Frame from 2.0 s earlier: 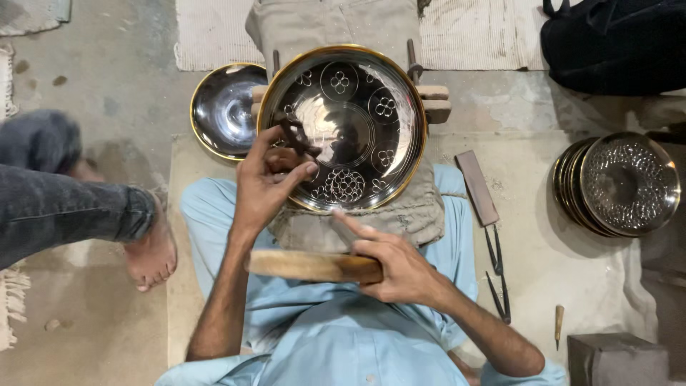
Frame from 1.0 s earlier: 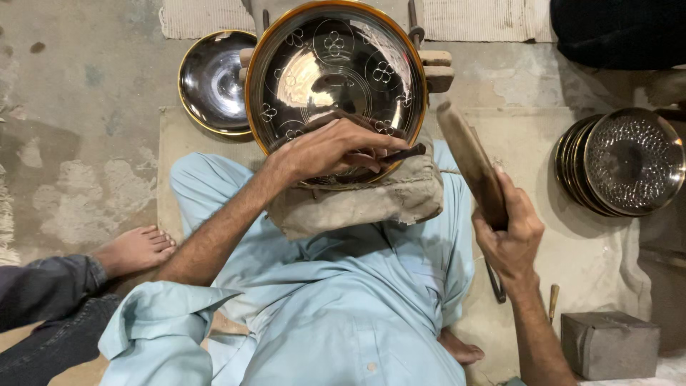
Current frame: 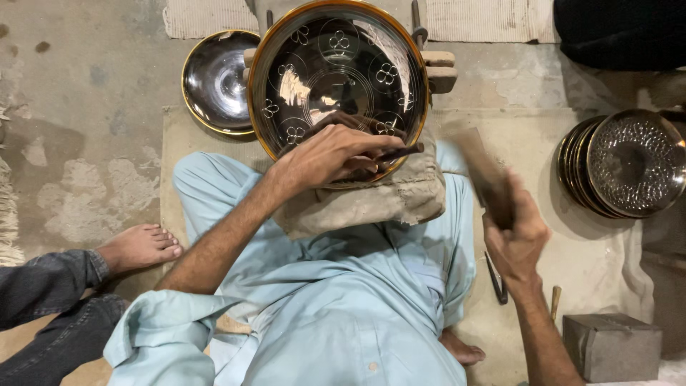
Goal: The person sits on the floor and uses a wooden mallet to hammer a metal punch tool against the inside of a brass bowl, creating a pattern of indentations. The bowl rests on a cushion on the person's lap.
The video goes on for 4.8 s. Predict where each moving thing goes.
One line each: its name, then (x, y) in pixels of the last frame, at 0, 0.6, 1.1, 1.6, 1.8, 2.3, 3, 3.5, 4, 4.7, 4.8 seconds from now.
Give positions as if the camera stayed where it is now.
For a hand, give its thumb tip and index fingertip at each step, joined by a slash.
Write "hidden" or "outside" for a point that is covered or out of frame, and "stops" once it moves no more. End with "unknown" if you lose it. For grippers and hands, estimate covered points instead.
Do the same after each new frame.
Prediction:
long wooden mallet: (497, 202) (504, 185) (493, 133) (484, 108) (484, 107) (476, 127) (488, 164) (468, 187) (462, 183) (505, 182) (471, 182)
dark metal punch tool: (394, 153) (380, 137) (356, 127) (355, 125) (357, 121) (357, 126) (364, 130) (380, 147) (383, 146) stops
left hand: (372, 168)/(404, 141) (370, 166)/(388, 130) (363, 154)/(350, 114) (361, 154)/(348, 113) (361, 155)/(350, 113) (363, 157)/(361, 117) (368, 165)/(381, 127) (364, 170)/(389, 137) (368, 158)/(401, 133) (372, 163)/(399, 138) (371, 163)/(399, 135)
right hand: (492, 205)/(516, 171) (488, 197)/(496, 153) (499, 152)/(494, 103) (490, 117)/(453, 76) (488, 121)/(458, 71) (485, 138)/(464, 87) (484, 179)/(485, 129) (470, 204)/(478, 161) (464, 205)/(467, 157) (477, 193)/(489, 166) (477, 196)/(486, 167)

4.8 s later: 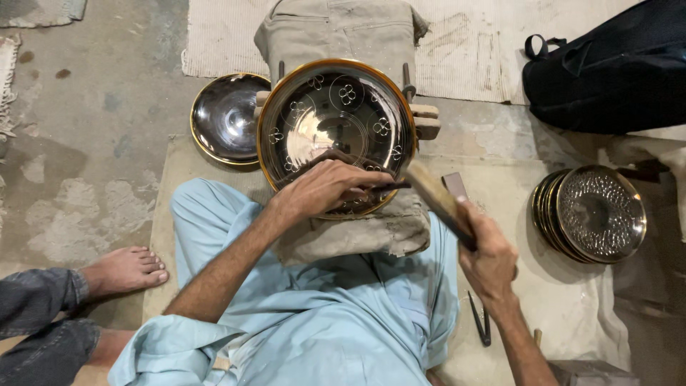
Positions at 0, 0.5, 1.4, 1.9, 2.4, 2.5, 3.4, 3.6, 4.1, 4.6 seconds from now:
long wooden mallet: (459, 221) (461, 206) (460, 170) (434, 123) (444, 120) (412, 113) (469, 159) (473, 163) (479, 185) (468, 228)
dark metal punch tool: (384, 187) (368, 175) (328, 168) (328, 171) (331, 165) (333, 162) (353, 164) (358, 167) (359, 176) (381, 195)
left hand: (368, 198)/(394, 174) (362, 193)/(375, 162) (344, 182)/(326, 158) (346, 181)/(323, 159) (348, 180)/(331, 161) (349, 180)/(332, 158) (357, 188)/(350, 152) (357, 188)/(356, 153) (363, 194)/(372, 161) (358, 207)/(389, 183)
right hand: (465, 234)/(472, 207) (467, 219)/(471, 180) (465, 182)/(440, 145) (432, 120)/(381, 103) (437, 116)/(394, 101) (438, 127)/(402, 90) (473, 178)/(451, 131) (473, 189)/(454, 140) (475, 207)/(468, 160) (460, 233)/(472, 203)

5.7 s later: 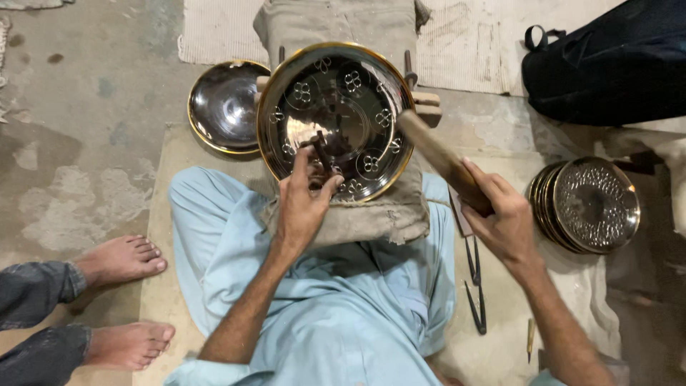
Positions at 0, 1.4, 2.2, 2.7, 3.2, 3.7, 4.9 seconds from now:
long wooden mallet: (467, 187) (402, 167) (435, 110) (430, 108) (448, 125) (461, 154) (452, 227)
dark metal punch tool: (324, 157) (333, 224) (319, 172) (325, 162) (338, 156) (353, 157) (376, 188)
left hand: (341, 177)/(321, 146) (359, 244)/(331, 220) (342, 178)/(320, 158) (345, 176)/(326, 152) (350, 175)/(339, 146) (356, 181)/(356, 145) (356, 194)/(388, 173)
right hand: (467, 205)/(469, 163) (410, 177)/(373, 154) (428, 117)/(388, 94) (419, 112)/(375, 91) (445, 119)/(408, 96) (461, 166)/(448, 121) (458, 241)/(474, 208)

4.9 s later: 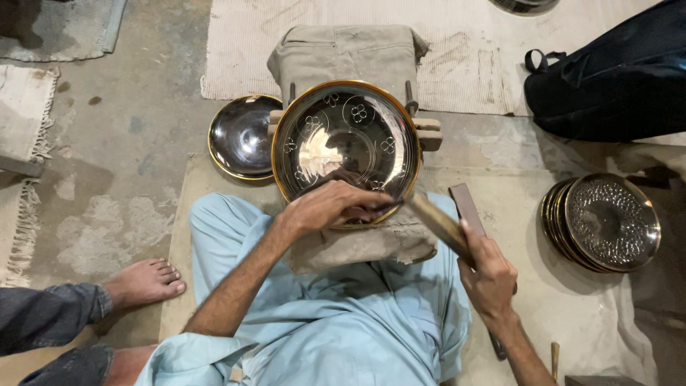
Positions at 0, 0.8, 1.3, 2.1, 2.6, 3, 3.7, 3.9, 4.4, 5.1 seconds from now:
long wooden mallet: (459, 241) (472, 229) (472, 205) (461, 230) (458, 234) (475, 229) (464, 217) (453, 211) (462, 212) (439, 155)
dark metal punch tool: (381, 206) (380, 184) (371, 179) (388, 195) (383, 187) (386, 189) (381, 186) (379, 187) (373, 184) (331, 171)
left hand: (361, 212)/(390, 191) (366, 205)/(389, 176) (368, 202)/(380, 170) (370, 208)/(394, 187) (370, 203)/(394, 183) (367, 201)/(391, 179) (361, 200)/(387, 179) (361, 200)/(384, 178) (353, 203)/(378, 174) (345, 187)/(327, 158)
right hand: (467, 255)/(480, 221) (463, 244)/(481, 204) (464, 226)/(467, 185) (465, 250)/(474, 215) (459, 249)/(468, 220) (462, 239)/(488, 205) (459, 227)/(480, 196) (458, 231)/(467, 197) (459, 225)/(473, 188) (452, 174)/(436, 133)

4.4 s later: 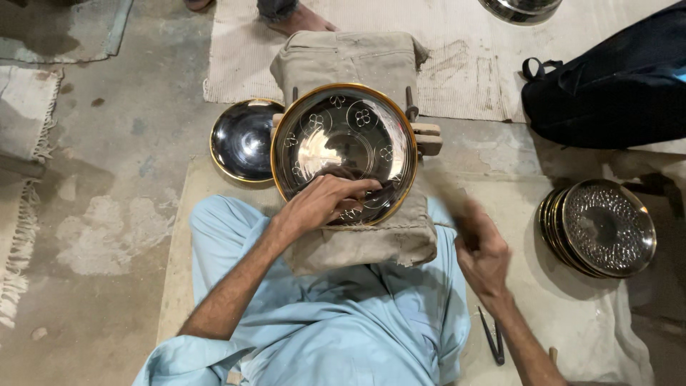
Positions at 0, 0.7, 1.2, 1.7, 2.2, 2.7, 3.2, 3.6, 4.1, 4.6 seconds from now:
long wooden mallet: (463, 220) (441, 162) (441, 150) (451, 162) (447, 162) (421, 143) (449, 161) (473, 187) (467, 194) (467, 221)
dark metal punch tool: (375, 190) (333, 176) (336, 176) (346, 174) (342, 175) (342, 174) (357, 174) (364, 177) (367, 179) (379, 189)
left hand: (354, 208)/(380, 179) (347, 191)/(330, 162) (351, 193)/(333, 164) (351, 193)/(342, 162) (349, 189)/(338, 162) (352, 190)/(336, 161) (358, 195)/(356, 163) (363, 200)/(373, 170) (365, 200)/(375, 170) (362, 205)/(386, 179)
right hand: (460, 233)/(475, 196) (454, 181)/(438, 140) (446, 153)/(409, 122) (462, 169)/(431, 128) (466, 168)/(431, 137) (449, 160)/(416, 113) (459, 183)/(450, 137) (473, 210)/(485, 168) (472, 211)/(474, 172) (464, 230)/(476, 203)

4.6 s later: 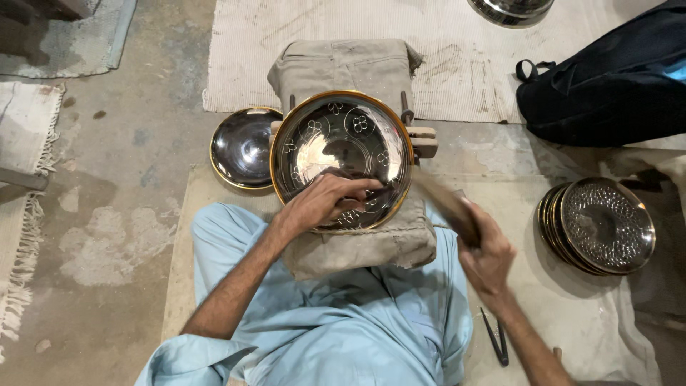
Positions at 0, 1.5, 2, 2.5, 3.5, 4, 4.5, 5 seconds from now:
long wooden mallet: (463, 220) (449, 215) (445, 203) (447, 201) (425, 142) (434, 150) (458, 174) (468, 182)
dark metal punch tool: (375, 191) (371, 185) (363, 183) (359, 182) (336, 172) (346, 169) (357, 176) (363, 179)
left hand: (358, 207)/(381, 180) (355, 204)/(375, 177) (352, 204)/(367, 172) (353, 203)/(362, 174) (345, 187)/(332, 158) (349, 188)/(342, 159) (353, 196)/(360, 167) (358, 198)/(368, 170)
right hand: (460, 229)/(470, 202) (457, 228)/(460, 199) (455, 218)/(451, 188) (456, 216)/(452, 189) (440, 166)/(424, 123) (447, 167)/(428, 136) (455, 205)/(458, 171) (454, 206)/(457, 183)

